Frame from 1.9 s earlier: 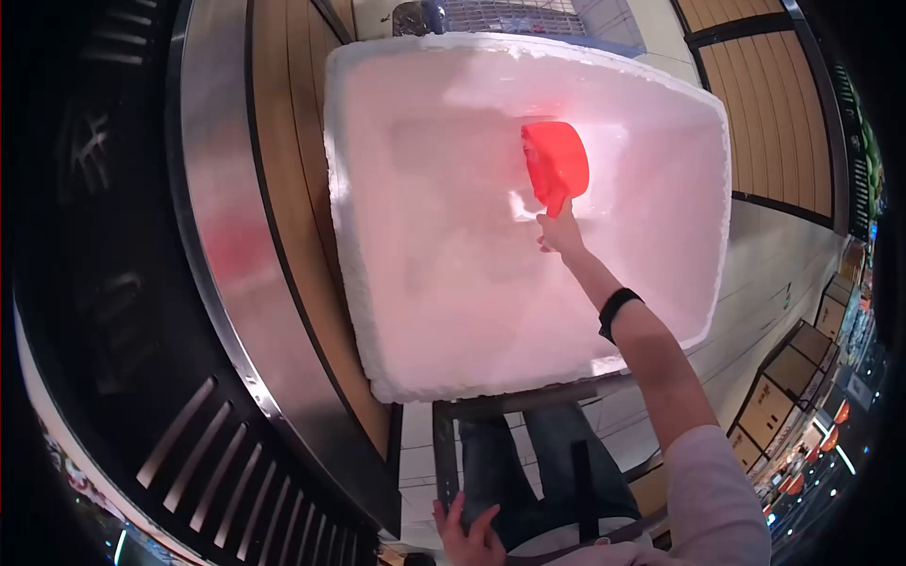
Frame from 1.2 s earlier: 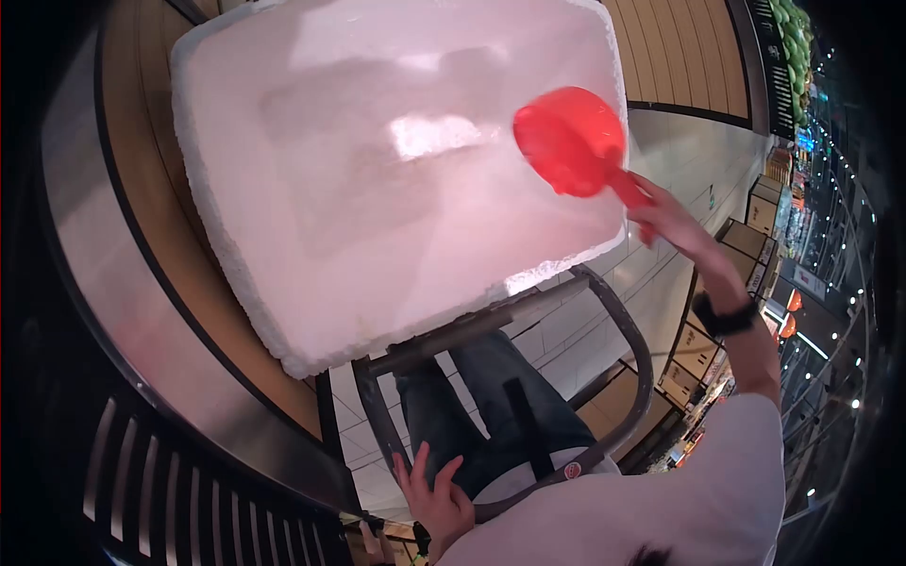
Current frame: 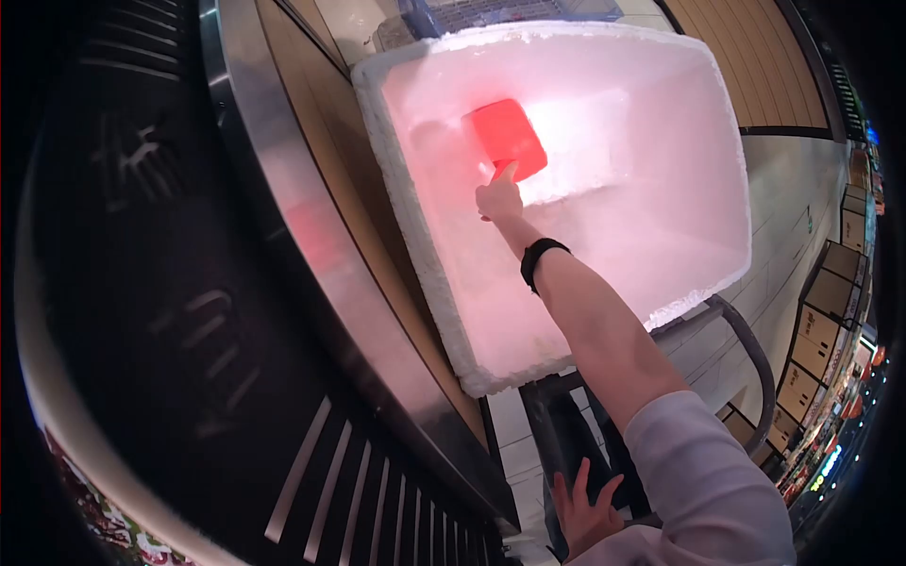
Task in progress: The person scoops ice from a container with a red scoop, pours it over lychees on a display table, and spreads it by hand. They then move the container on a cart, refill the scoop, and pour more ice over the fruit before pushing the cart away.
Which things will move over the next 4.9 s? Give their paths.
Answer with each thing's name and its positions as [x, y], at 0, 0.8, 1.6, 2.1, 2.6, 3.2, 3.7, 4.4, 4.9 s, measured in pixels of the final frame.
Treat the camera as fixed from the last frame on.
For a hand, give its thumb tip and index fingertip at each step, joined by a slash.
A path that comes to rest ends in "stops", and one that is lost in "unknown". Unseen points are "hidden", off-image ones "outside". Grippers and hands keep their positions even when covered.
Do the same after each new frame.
red plastic scoop: [508, 140] [496, 242] [613, 130] [645, 137] [596, 126] [548, 182] [568, 208] [608, 211] [531, 227]
right hand: [484, 195]/[516, 168] [554, 256]/[528, 228] [659, 155]/[632, 137] [653, 198]/[663, 163] [579, 174]/[605, 149] [610, 213]/[582, 179] [624, 232]/[605, 201] [605, 239]/[603, 247] [553, 286]/[542, 284]

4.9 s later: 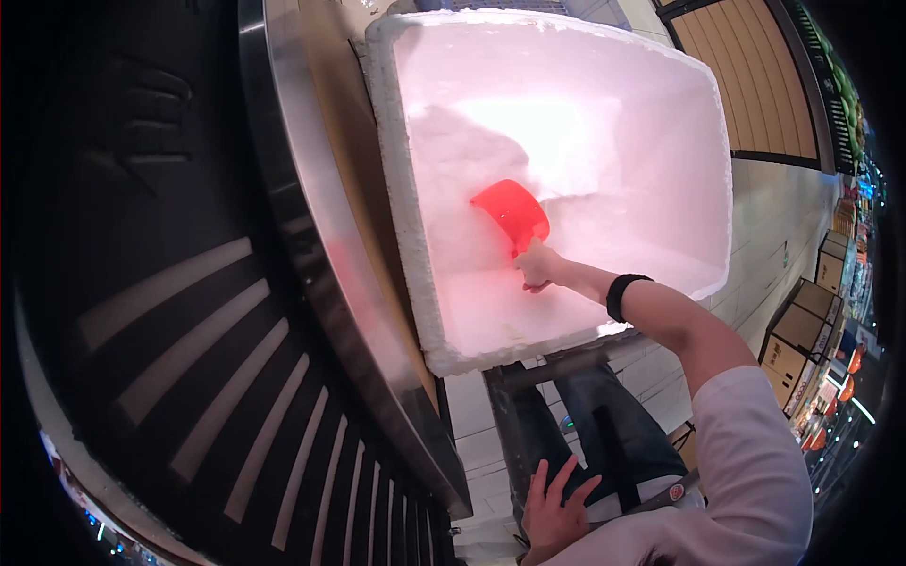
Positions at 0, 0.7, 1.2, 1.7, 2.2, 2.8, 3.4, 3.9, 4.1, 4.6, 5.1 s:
red plastic scoop: [512, 214] [518, 214] [484, 224] [501, 218] [510, 229] [510, 229] [502, 222] [511, 160] [464, 155] [518, 183] [508, 216]
left hand: [575, 505]/[599, 477] [571, 505]/[595, 479] [576, 507]/[601, 482] [584, 498]/[594, 469] [589, 492]/[596, 471] [568, 512]/[587, 500] [556, 476]/[563, 462] [550, 471]/[556, 453] [554, 471]/[559, 448] [515, 409]/[490, 372] [513, 403]/[469, 358]
right hand: [530, 272]/[519, 270] [552, 254]/[555, 248] [518, 268]/[525, 260] [546, 250]/[552, 223] [782, 319]/[778, 303] unknown

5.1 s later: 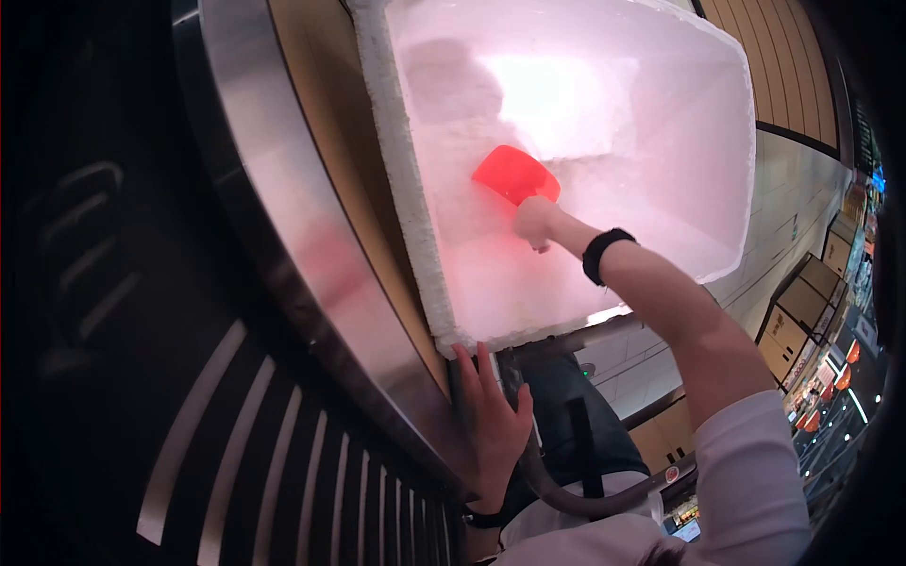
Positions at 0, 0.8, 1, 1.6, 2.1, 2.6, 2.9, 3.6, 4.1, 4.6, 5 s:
red plastic scoop: [518, 177] [496, 204] [515, 207] [789, 268] hidden hidden hidden hidden hidden hidden hidden
left hand: [523, 387]/[479, 345] [544, 372]/[486, 337] [592, 382]/[538, 343] [848, 393]/[774, 222] unknown
right hand: [525, 240]/[529, 241] [578, 253]/[574, 245] [613, 280]/[599, 270] [771, 462]/[764, 430] unknown

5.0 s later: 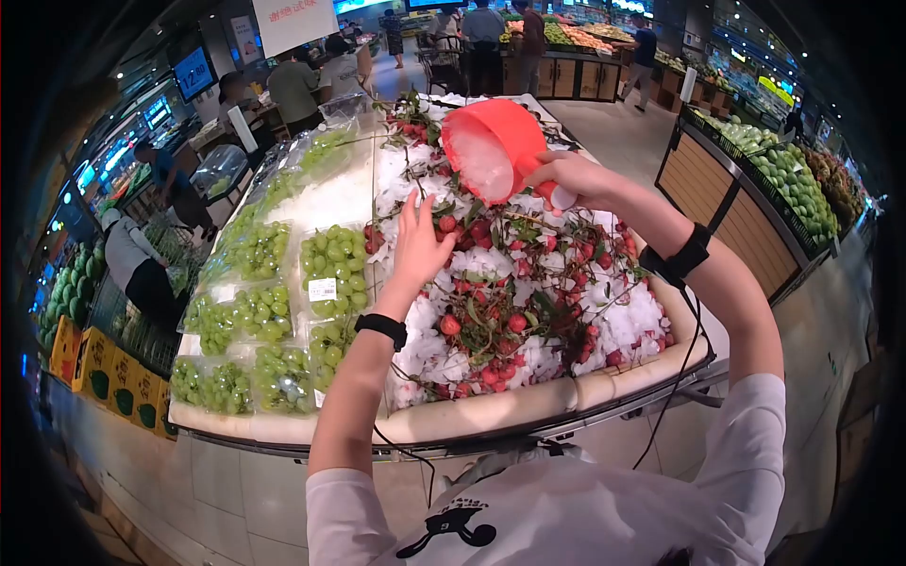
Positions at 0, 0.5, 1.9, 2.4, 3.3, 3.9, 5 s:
red plastic scoop: [495, 150] [481, 163] [518, 238] [592, 232] [590, 281] [629, 253] [575, 130]
left hand: [449, 236]/[429, 200] [463, 243]/[469, 218] [492, 320]/[498, 287] [506, 317]/[522, 291] [538, 339]/[567, 318] [570, 316]/[589, 294] [528, 295]/[537, 284]
right hand: [529, 183]/[528, 178] [530, 209]/[526, 181] [593, 290]/[571, 253] [660, 291]/[641, 249] [629, 364]/[640, 312] [666, 314]/[656, 291] [596, 178]/[601, 152]

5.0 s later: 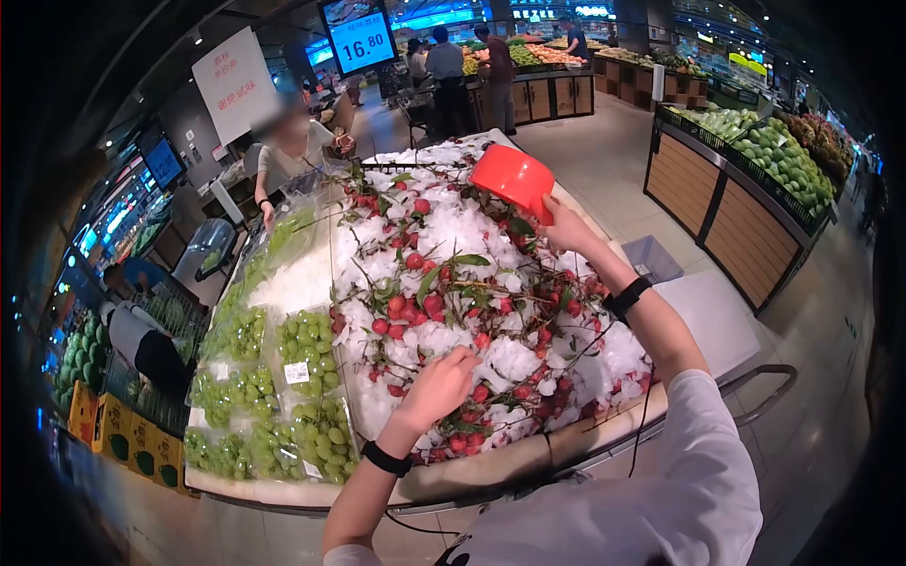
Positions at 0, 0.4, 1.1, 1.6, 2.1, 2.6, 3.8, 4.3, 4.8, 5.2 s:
red plastic scoop: [514, 180] [511, 168] [662, 226] [762, 327] [807, 354] [806, 313] [779, 287] [781, 277] [788, 254] [776, 247]
left hand: [467, 375]/[476, 362] [459, 367]/[464, 358] [381, 313]/[390, 306] [411, 320]/[418, 301] [680, 338]/[681, 324] [723, 306]/[720, 306] [760, 297]/[754, 288] [763, 312]/[761, 312] [769, 323]/[755, 320] [759, 336]/[751, 344]
right hand: [542, 229]/[548, 197] [543, 239]/[546, 198] [655, 333]/[676, 297] [769, 392]/[765, 379] [815, 403]/[809, 395] [822, 349]/[816, 347] [799, 302]/[791, 303] [796, 288]/[791, 289] [804, 263]/[797, 263] [796, 248]/[788, 251]

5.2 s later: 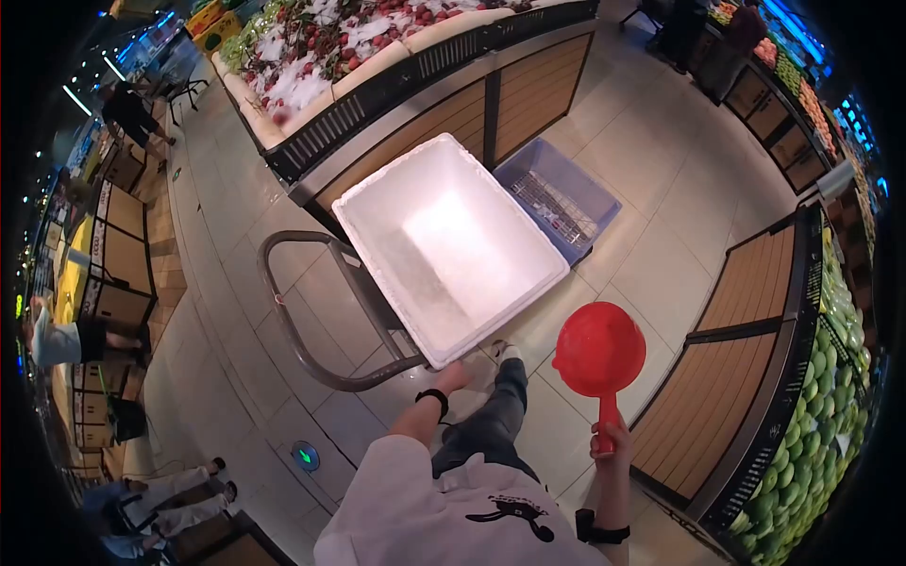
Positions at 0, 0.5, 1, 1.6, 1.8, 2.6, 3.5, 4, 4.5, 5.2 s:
red plastic scoop: [599, 351] [571, 216] [562, 175] [551, 133] [547, 132] [597, 177] [570, 121] [578, 117] [565, 146] [480, 287]
white foam ice box: [449, 248] [449, 248] [446, 249] [442, 251] [449, 259] [480, 280] [531, 278] [559, 278] [552, 290] [534, 303]
left hand: [472, 379]/[461, 367] [455, 354]/[463, 362] unknown
right hand: [609, 423]/[609, 403] [605, 263]/[601, 257] unknown

